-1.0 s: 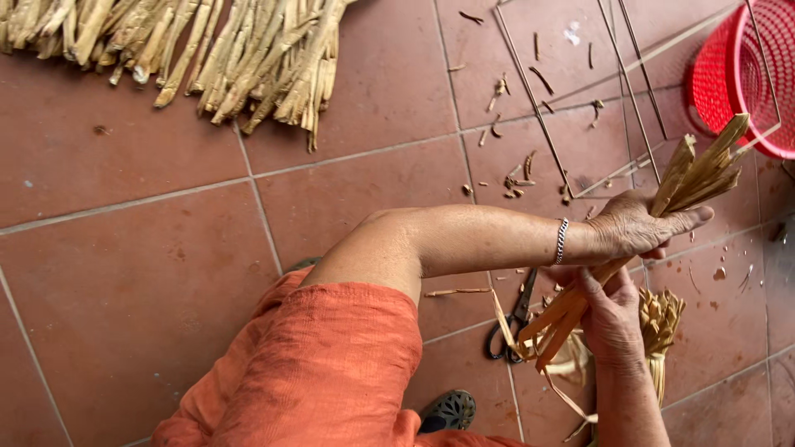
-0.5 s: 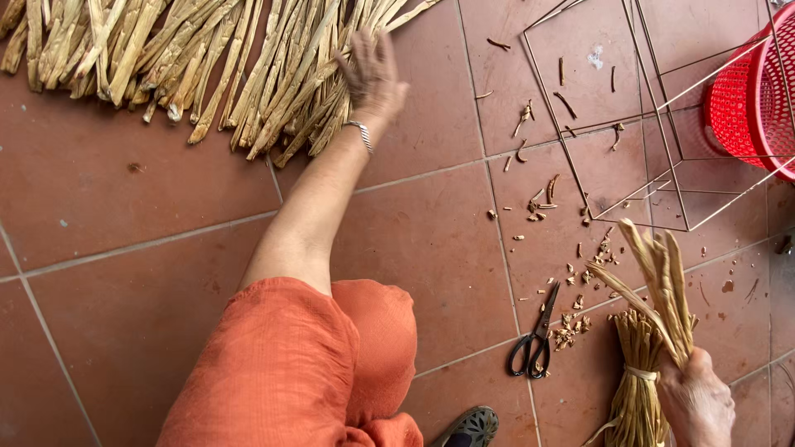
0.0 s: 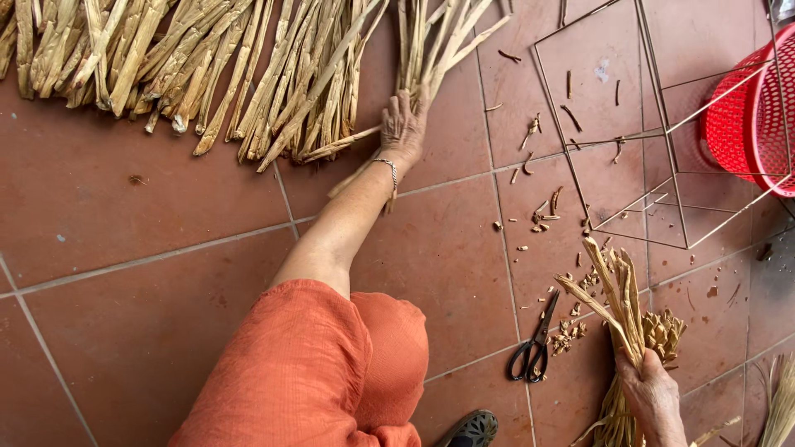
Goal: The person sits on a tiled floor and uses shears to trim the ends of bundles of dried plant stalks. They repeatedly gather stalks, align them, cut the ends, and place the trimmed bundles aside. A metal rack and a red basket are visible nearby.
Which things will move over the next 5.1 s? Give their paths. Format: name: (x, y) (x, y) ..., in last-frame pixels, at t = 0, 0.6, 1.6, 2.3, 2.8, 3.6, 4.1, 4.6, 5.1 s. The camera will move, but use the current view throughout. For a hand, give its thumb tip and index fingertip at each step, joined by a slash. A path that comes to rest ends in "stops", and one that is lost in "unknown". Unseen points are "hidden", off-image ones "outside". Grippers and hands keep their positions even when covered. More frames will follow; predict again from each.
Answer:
small bundle of dried stalks: (625, 317) (624, 338) (588, 377) outside outside outside stops
bunch of long dried stalks: (420, 75) (406, 75) (423, 108) (377, 94) (420, 157) (482, 249) (463, 242) (429, 283) (485, 231)
left hand: (406, 105)/(429, 42) (407, 90)/(406, 73) (396, 129)/(399, 109) (411, 111)/(388, 31) unknown
right hand: (615, 349)/(630, 349) (609, 358)/(626, 358) (575, 398)/(574, 398) outside outside (539, 420)/(576, 388) (435, 331)/(488, 281) (482, 319)/(479, 318) (566, 353)/(575, 347)

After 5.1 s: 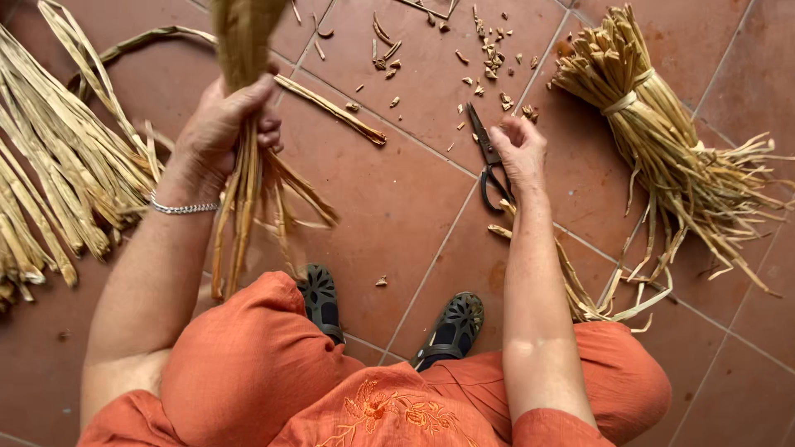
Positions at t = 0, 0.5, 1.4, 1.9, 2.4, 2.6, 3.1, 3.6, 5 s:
bunch of long dried stalks: (246, 87) (256, 158) (267, 232) (276, 234) (310, 201) (333, 188) (334, 192) (342, 208) (359, 189)
black-handled shears: (489, 159) (482, 161) (481, 158) (475, 150) (493, 102) (546, 124) (472, 224) (503, 211) (439, 207)
left hand: (269, 81)/(269, 78) (79, 53)/(22, 27) (274, 291)/(239, 276) (292, 185)/(279, 188) (312, 228)/(316, 176) (349, 187)/(348, 144) (372, 152)/(370, 160) (404, 226)/(404, 230) (425, 158)/(424, 170)
right hand: (485, 118)/(496, 104) (473, 160)/(476, 158) (484, 176)/(496, 158) (469, 166)/(489, 147) (499, 100)/(479, 104) (573, 130)/(520, 123) (484, 226)/(450, 221) (466, 209)/(476, 199) (437, 213)/(423, 208)

